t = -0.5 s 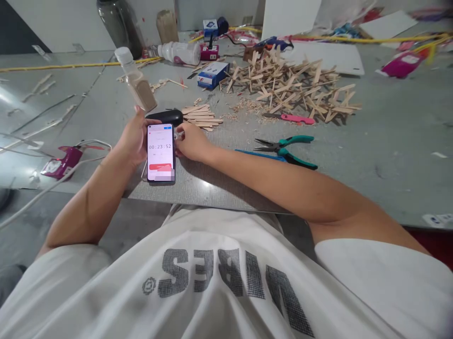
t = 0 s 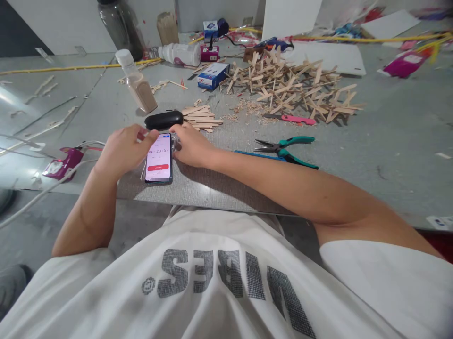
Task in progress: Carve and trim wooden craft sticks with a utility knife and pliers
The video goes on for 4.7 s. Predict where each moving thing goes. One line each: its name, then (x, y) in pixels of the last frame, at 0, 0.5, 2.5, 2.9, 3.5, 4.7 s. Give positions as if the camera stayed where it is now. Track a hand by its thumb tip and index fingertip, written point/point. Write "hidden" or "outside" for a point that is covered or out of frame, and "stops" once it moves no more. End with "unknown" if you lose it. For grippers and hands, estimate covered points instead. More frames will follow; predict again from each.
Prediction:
smartphone with lit screen: (159, 158) (163, 156) (156, 154) (156, 154) (150, 167) (146, 165)
white charging cable: (76, 167) (76, 167) hidden (115, 155) (99, 174) (96, 175)
left hand: (158, 132)/(150, 138) (175, 165)/(154, 140) unknown
right hand: (177, 152)/(168, 137) (174, 162)/(177, 154) (190, 147)/(187, 145) (175, 156)/(164, 142) (167, 175)/(142, 168) (158, 173)/(152, 164)

